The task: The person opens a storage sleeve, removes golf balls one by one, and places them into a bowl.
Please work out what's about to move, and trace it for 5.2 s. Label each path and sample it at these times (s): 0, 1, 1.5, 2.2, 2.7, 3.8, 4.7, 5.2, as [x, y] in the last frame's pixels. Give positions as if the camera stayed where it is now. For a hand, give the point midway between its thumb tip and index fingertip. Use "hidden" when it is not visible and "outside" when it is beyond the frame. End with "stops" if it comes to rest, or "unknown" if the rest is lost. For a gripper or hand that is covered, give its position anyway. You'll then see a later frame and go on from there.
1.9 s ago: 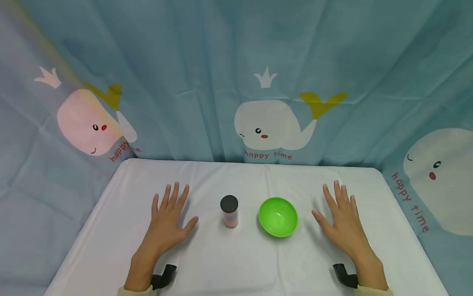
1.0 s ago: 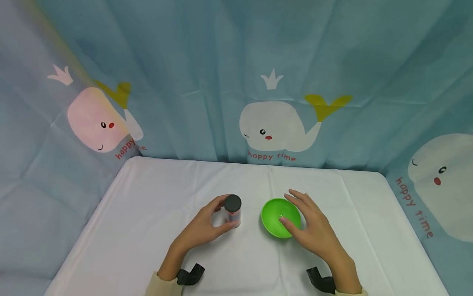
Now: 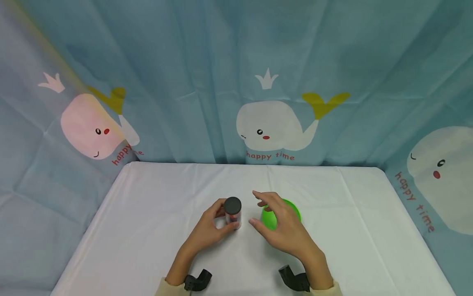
clear plastic storage sleeve: [233, 215] [232, 220] [233, 220] [230, 221] [228, 221] [227, 223] [224, 219] [217, 217]
black sleeve cap: [233, 206] [247, 215] [249, 217] [248, 219] [248, 219] [246, 220] [248, 215] [243, 214]
blue golf ball: [234, 220] [231, 219] [232, 220] [229, 220] [228, 221] [225, 223] [220, 220] [213, 219]
orange golf ball: hidden [224, 223] [223, 223] [220, 224] [218, 225] [215, 226] [210, 225] [204, 224]
left hand: [233, 216] [237, 223] [237, 223] [232, 225] [231, 225] [229, 226] [224, 224] [216, 220]
right hand: [246, 210] [238, 218] [240, 221] [240, 223] [240, 223] [238, 224] [240, 217] [235, 218]

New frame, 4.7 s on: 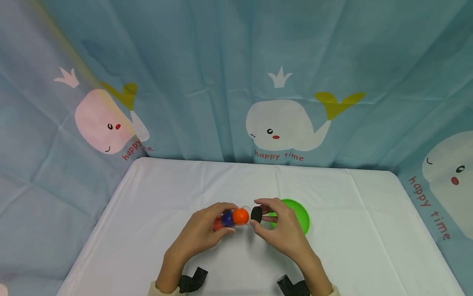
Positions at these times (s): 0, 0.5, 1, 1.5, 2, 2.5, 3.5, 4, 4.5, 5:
clear plastic storage sleeve: [231, 218] [225, 216] [222, 214] [223, 215] [224, 214] [223, 214] [225, 215] [227, 216] [224, 216] [223, 214]
black sleeve cap: [256, 215] [252, 214] [247, 218] [242, 219] [244, 218] [247, 220] stops
orange golf ball: [241, 216] [233, 212] [229, 210] [231, 211] [230, 211] [231, 211] [233, 212] stops
blue golf ball: [228, 219] [221, 217] [217, 216] [219, 217] [218, 216] [219, 216] [221, 215] [223, 217] [220, 216] [218, 214]
orange golf ball: [218, 224] [212, 222] [209, 221] [210, 222] [210, 221] [210, 221] [210, 219] [213, 220] [210, 215] [208, 209]
left hand: [231, 223] [224, 219] [221, 218] [223, 218] [223, 218] [223, 218] [225, 218] [228, 220] [226, 220] [224, 219]
right hand: [248, 217] [243, 217] [239, 222] [234, 222] [238, 221] [240, 221] [239, 214] stops

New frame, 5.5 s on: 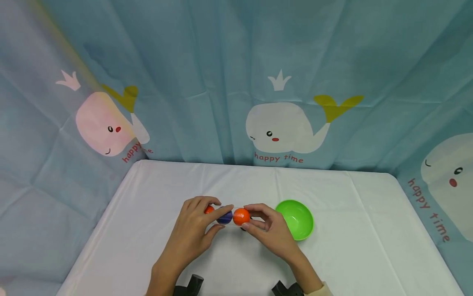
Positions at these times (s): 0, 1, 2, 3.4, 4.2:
orange golf ball: [242, 217] [247, 215] [276, 203] [297, 206] [296, 207]
right hand: [238, 219] [243, 217] [273, 205] [293, 207] [291, 210]

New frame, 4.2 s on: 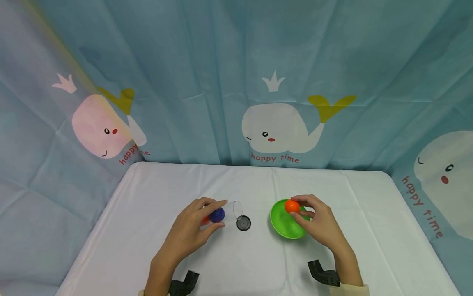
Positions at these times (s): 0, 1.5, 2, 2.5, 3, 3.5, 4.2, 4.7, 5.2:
orange golf ball: [292, 206] [280, 225] stops
blue golf ball: [217, 215] [216, 215] [215, 213] [217, 214] [218, 214] [219, 213] [242, 216] [242, 216] [246, 215]
orange golf ball: [205, 220] [205, 220] [205, 217] [205, 214] [206, 210] [207, 210] [224, 215] stops
right hand: [288, 209] [283, 205] [269, 209] [253, 214] [244, 215] stops

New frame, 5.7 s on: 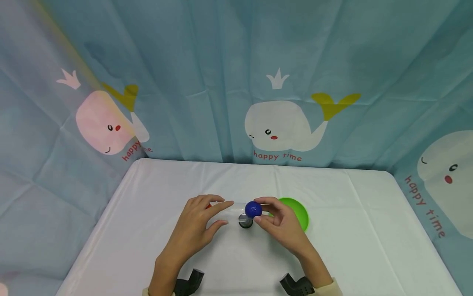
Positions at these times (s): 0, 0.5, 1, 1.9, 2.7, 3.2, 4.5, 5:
blue golf ball: [253, 210] [267, 205] [280, 202] [295, 201] [294, 204] [294, 205] [284, 210] [284, 210]
right hand: [250, 212] [264, 207] [278, 202] [291, 202] [289, 204] [288, 206] [281, 204] [266, 208]

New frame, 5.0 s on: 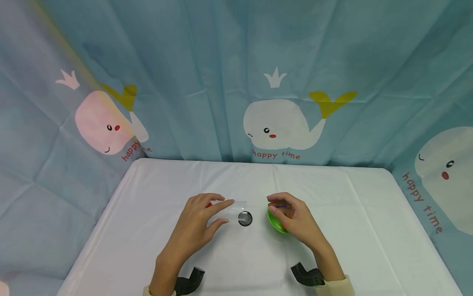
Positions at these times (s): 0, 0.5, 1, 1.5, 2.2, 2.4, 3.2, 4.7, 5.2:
orange golf ball: [209, 205] [209, 205] [209, 205] [209, 206] [220, 207] [236, 209] [250, 208] [295, 196] [300, 199]
right hand: [265, 206] [252, 211] [244, 212] [242, 212] [241, 211] [241, 210] [248, 208] [294, 197] [298, 198]

